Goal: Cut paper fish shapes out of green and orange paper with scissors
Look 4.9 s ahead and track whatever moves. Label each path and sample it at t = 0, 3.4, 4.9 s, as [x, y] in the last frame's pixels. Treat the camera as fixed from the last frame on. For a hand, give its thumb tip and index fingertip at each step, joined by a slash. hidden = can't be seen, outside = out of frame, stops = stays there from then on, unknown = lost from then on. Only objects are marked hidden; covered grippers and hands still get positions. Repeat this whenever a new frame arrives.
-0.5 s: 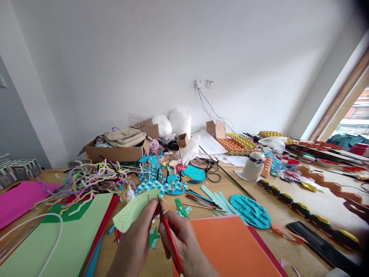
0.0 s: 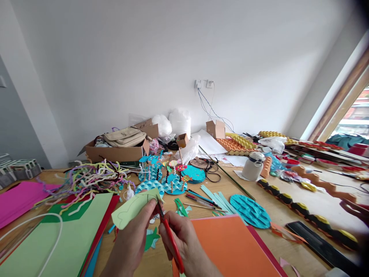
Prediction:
light green paper with fish outline: [135, 206] [136, 200] [135, 197]
left hand: [154, 200]/[158, 201] [149, 206]/[142, 223] [146, 201]/[143, 214]

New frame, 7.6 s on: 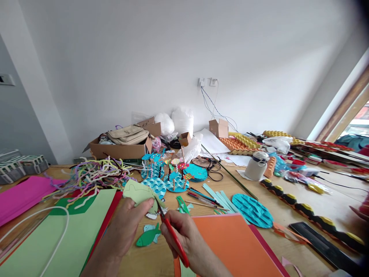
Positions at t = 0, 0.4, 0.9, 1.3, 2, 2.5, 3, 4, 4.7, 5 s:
left hand: [153, 196]/[154, 206] [154, 195]/[151, 204] [154, 198]/[146, 210] [153, 197]/[143, 211] [154, 197]/[148, 208] [154, 197]/[152, 203] [152, 195]/[139, 209] [152, 194]/[146, 204] [158, 196]/[151, 204] [159, 197]/[151, 203]

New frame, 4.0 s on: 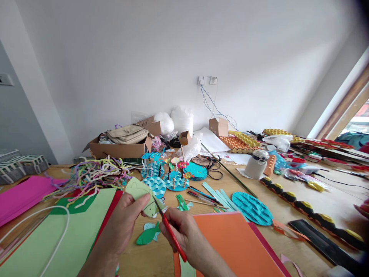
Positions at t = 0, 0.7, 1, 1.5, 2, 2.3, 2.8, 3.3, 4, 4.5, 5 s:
left hand: [152, 192]/[145, 203] [157, 195]/[151, 203] [158, 195]/[151, 202] [159, 195]/[152, 201] [158, 194]/[153, 199] [158, 194]/[153, 198] [157, 195]/[153, 199] [154, 195]/[152, 201] [154, 195]/[143, 209] [153, 195]/[145, 207] [155, 195]/[152, 200]
right hand: [160, 223]/[169, 234] [155, 217]/[162, 233] [154, 218]/[165, 233] [155, 215]/[164, 231] [155, 214]/[163, 232] [154, 216]/[164, 231] [154, 218]/[164, 234] [155, 218]/[166, 236] [156, 221]/[165, 236] stops

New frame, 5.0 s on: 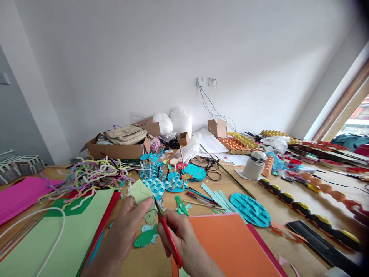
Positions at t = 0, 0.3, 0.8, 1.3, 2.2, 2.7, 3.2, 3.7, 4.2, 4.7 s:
red-handled scissors: [167, 229] [167, 229] [166, 228] [166, 227] [168, 223] [183, 210] [155, 246] [145, 256] [178, 200] [167, 184]
light green paper with fish outline: [144, 197] [143, 197] [143, 196] [143, 196] [143, 196] [138, 193] [134, 193] [135, 193] [139, 191] [153, 194]
light green paper offcut: hidden hidden hidden hidden hidden [159, 246] [168, 230] [175, 221] [179, 214] [183, 208]
left hand: [153, 197]/[150, 201] [152, 197]/[149, 201] [153, 197]/[148, 203] [154, 195]/[150, 201] [153, 196]/[157, 189] [149, 192]/[156, 196] [147, 195]/[149, 203] [147, 195]/[148, 206] [150, 194]/[149, 201] [162, 201]/[158, 192]
right hand: [156, 225]/[164, 238] [156, 224]/[166, 237] [154, 222]/[165, 238] [154, 222]/[163, 239] [155, 216]/[164, 234] [174, 201]/[178, 220] [161, 256]/[154, 242] [153, 261]/[149, 251] [174, 199]/[175, 192] [150, 198]/[163, 186]

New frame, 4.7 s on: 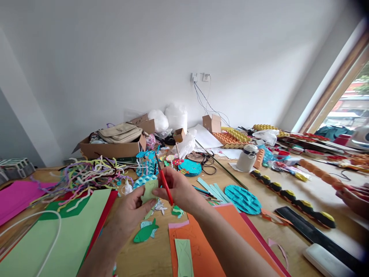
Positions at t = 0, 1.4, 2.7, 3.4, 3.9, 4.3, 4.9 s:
red-handled scissors: [164, 181] [169, 225] [174, 226] [176, 226] [178, 228] stops
light green paper with fish outline: [150, 191] [141, 182] [148, 189] [150, 190] [151, 191] stops
left hand: [159, 197]/[155, 189] [145, 186]/[143, 192] [150, 194]/[151, 197] [154, 195]/[154, 199] stops
right hand: [147, 195]/[160, 183] [163, 225]/[171, 236] [164, 225]/[176, 235] [166, 226]/[183, 238] [168, 229]/[178, 238] [167, 227]/[180, 239] [163, 231]/[184, 237]

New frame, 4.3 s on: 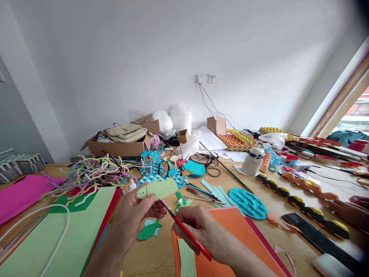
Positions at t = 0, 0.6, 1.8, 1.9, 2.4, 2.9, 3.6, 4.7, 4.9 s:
red-handled scissors: [183, 228] [185, 228] [189, 233] stops
light green paper with fish outline: [157, 189] [159, 191] [162, 194] [162, 194] [164, 197] [165, 199] [166, 201] [168, 203] [166, 200]
left hand: [162, 194]/[161, 195] [161, 195]/[161, 195] [162, 197]/[161, 201] [162, 197]/[162, 200] [164, 201]/[163, 206] [165, 202]/[164, 206] [167, 204]/[166, 209] [164, 200]/[163, 200] [163, 200]/[162, 201]
right hand: [173, 225]/[185, 238] [169, 229]/[189, 236] [174, 231]/[191, 241] [175, 231]/[191, 241] [176, 230]/[192, 242] [177, 232]/[194, 241] [179, 233]/[195, 246] [180, 232]/[197, 242] [181, 231]/[197, 240]

